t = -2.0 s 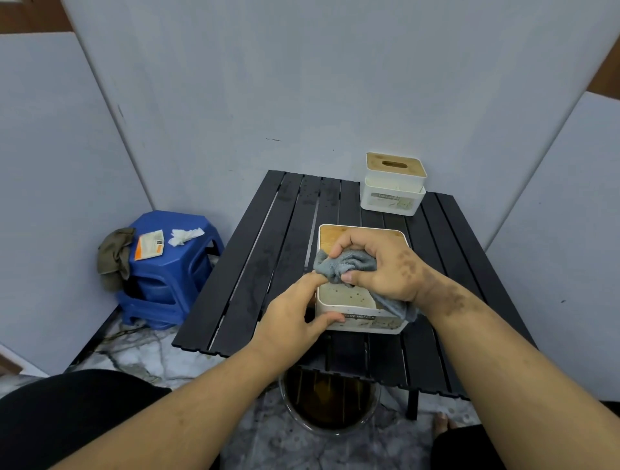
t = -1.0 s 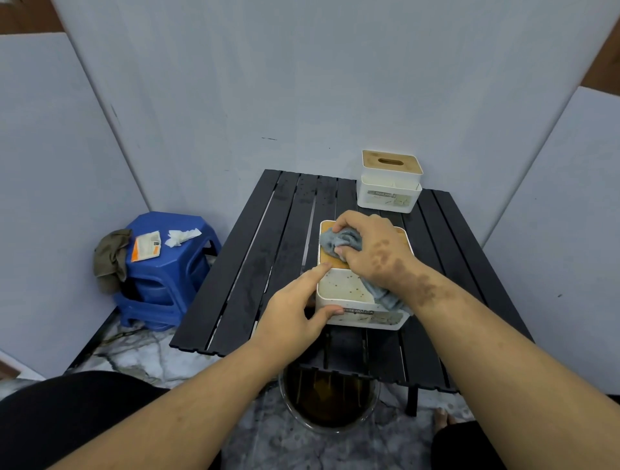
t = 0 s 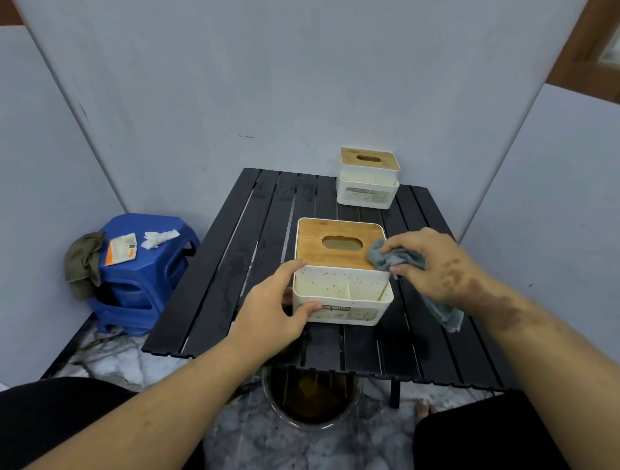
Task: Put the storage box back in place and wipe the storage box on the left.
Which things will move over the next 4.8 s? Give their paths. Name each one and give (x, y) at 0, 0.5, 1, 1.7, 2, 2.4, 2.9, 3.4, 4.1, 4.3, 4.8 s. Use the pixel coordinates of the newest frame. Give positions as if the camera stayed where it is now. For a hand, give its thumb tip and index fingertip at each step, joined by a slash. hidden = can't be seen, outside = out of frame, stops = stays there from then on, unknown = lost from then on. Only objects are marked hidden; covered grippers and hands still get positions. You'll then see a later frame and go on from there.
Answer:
white storage box with wooden lid: (341, 271) (344, 274) (347, 274) (353, 259) (338, 249) (324, 262) (324, 267) (332, 269) (324, 263) (323, 261) (322, 259)
gray cleaning cloth: (407, 266) (408, 268) (424, 276) (425, 285) (411, 294) (396, 340) (392, 346) (407, 308) (397, 267) (381, 236) (367, 246)
left hand: (318, 305)/(303, 260) (317, 303)/(307, 259) (312, 306)/(301, 268) (319, 264)/(308, 237) (306, 232)/(300, 211) (299, 226)/(294, 198) (300, 222)/(294, 198) (318, 259)/(311, 210) (303, 270)/(308, 222) stops
right hand: (391, 271)/(380, 254) (392, 277)/(384, 248) (406, 268)/(401, 245) (408, 266)/(408, 250) (395, 264)/(397, 251) (374, 302)/(376, 293) (362, 306)/(369, 293) (379, 283)/(390, 257) (369, 255)/(372, 224) (357, 224)/(356, 200) (343, 227)/(356, 199)

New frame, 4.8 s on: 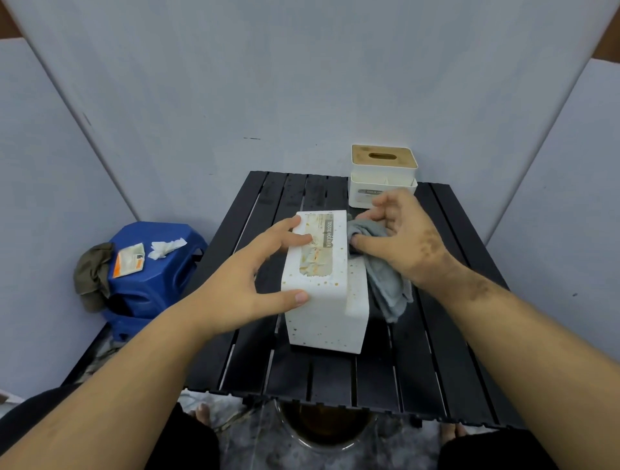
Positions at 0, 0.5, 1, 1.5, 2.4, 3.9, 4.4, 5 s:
white storage box with wooden lid: (325, 282) (329, 284) (329, 287) (332, 286) (338, 291) (349, 295) (351, 294) (356, 294)
gray cleaning cloth: (380, 264) (378, 250) (383, 246) (376, 244) (388, 246) (404, 253) (387, 242) (398, 252)
left hand: (305, 298)/(312, 241) (309, 299)/(318, 244) (308, 301)/(318, 245) (310, 304)/(318, 246) (317, 306)/(324, 249) (326, 313)/(331, 253) (328, 313)/(331, 250) (332, 313)/(336, 250)
right hand: (351, 242)/(365, 209) (350, 235)/(368, 220) (362, 248)/(371, 231) (364, 246)/(363, 226) (359, 254)/(373, 232) (376, 261)/(379, 240) (356, 247)/(374, 228) (369, 258)/(385, 239)

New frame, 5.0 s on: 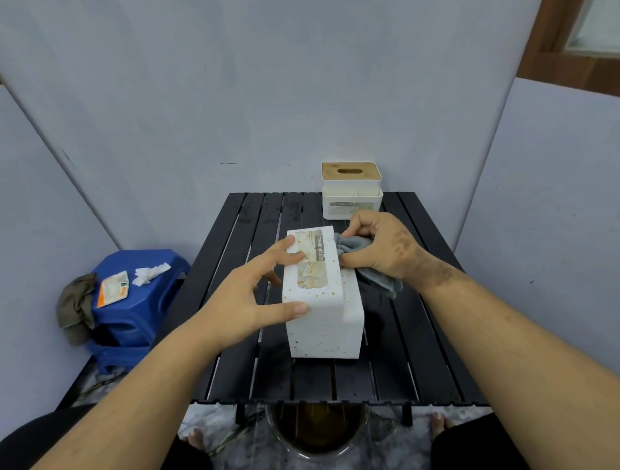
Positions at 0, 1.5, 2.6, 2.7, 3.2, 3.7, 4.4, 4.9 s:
gray cleaning cloth: (360, 254) (388, 295) (375, 308) (383, 307) (378, 308) (391, 266) (405, 261) (397, 278)
right hand: (336, 262)/(349, 244) (382, 310)/(385, 288) (347, 304)/(357, 285) (363, 310)/(369, 290) (348, 309)/(360, 292) (374, 269)/(386, 255) (391, 260)/(402, 242) (375, 248)/(390, 243)

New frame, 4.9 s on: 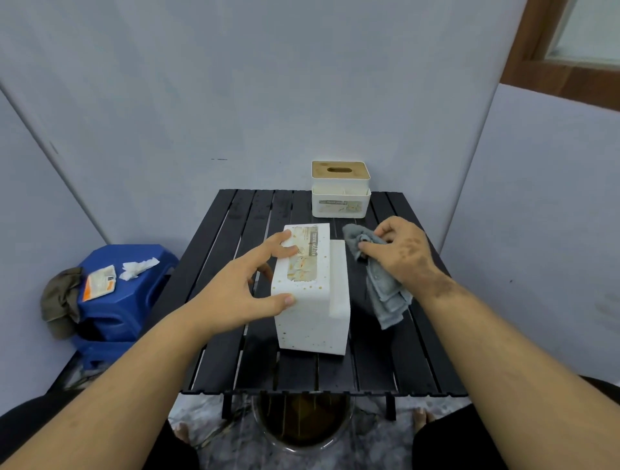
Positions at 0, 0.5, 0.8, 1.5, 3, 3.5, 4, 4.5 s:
gray cleaning cloth: (380, 273) (348, 274) (337, 251) (337, 264) (341, 232) (350, 239) (353, 298) (327, 270)
left hand: (291, 300)/(298, 252) (294, 299)/(289, 258) (290, 301)/(286, 264) (290, 299)/(285, 259) (301, 300)/(299, 264) (303, 300)/(299, 266) (293, 289)/(297, 268) (301, 255)/(317, 239)
right hand: (359, 244)/(374, 239) (333, 272)/(322, 251) (316, 241)/(313, 229) (321, 263)/(311, 254) (323, 209)/(313, 211) (339, 223)/(324, 216) (366, 301)/(338, 291) (344, 272)/(322, 262)

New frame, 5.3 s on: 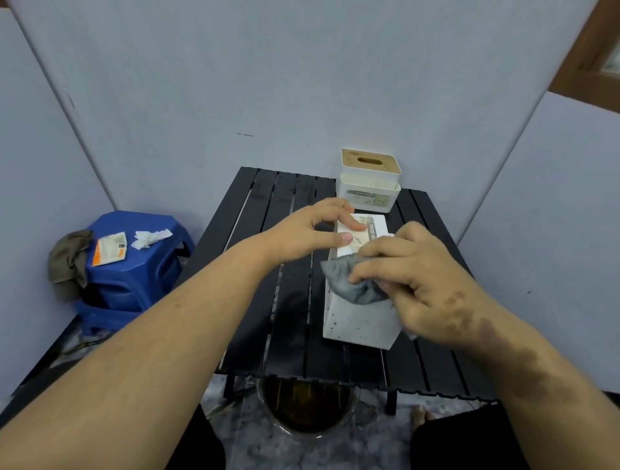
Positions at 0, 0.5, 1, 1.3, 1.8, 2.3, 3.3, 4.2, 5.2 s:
white storage box with wooden lid: (358, 291) (364, 286) (367, 283) (364, 293) (361, 285) (361, 284) (376, 280) (389, 290) (357, 271)
gray cleaning cloth: (356, 279) (397, 286) (406, 270) (354, 267) (347, 288) (345, 283) (461, 314) (451, 354) (354, 260)
left hand: (347, 241)/(359, 233) (351, 240)/(362, 232) (351, 237)/(362, 231) (351, 235)/(360, 233) (353, 236)/(360, 231) (357, 235)/(364, 230) (358, 240)/(377, 227) (348, 288)/(417, 271) (335, 284)/(330, 227)
right hand: (380, 279)/(351, 279) (410, 275)/(380, 278) (418, 260)/(389, 265) (376, 262)/(348, 267) (379, 297)/(350, 296) (374, 306)/(351, 297) (459, 302)/(442, 287) (442, 303)/(436, 292) (375, 268)/(350, 259)

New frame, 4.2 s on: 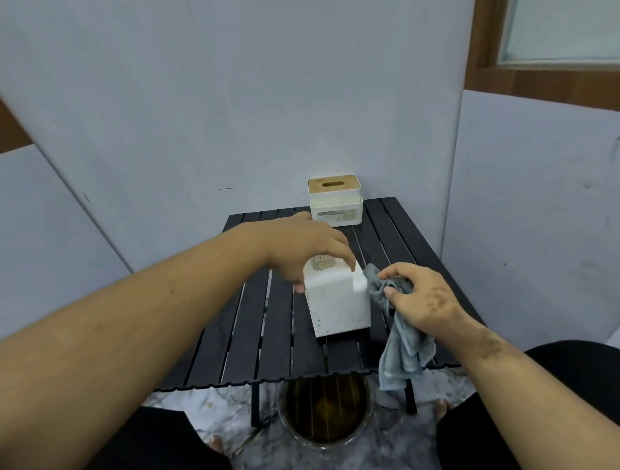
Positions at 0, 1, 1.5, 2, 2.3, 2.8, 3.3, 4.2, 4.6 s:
white storage box with wooden lid: (336, 286) (303, 275) (299, 271) (304, 275) (309, 270) (309, 270) (310, 271) stops
gray cleaning cloth: (401, 328) (296, 268) (313, 255) (285, 256) (335, 231) (325, 230) (326, 233) (332, 228) (296, 271)
left hand: (303, 292)/(356, 265) (287, 290)/(278, 247) (283, 283)/(271, 248) (288, 284)/(276, 253) (288, 288)/(276, 256) (290, 287)/(276, 254) (290, 288)/(276, 254) (292, 291)/(276, 257) (294, 292)/(277, 257)
right hand: (386, 287)/(379, 279) (312, 270)/(292, 267) (329, 254)/(309, 255) (300, 251)/(283, 259) (345, 227)/(324, 229) (334, 226)/(315, 225) (334, 229)/(315, 229) (342, 225)/(322, 224) (309, 272)/(292, 275)

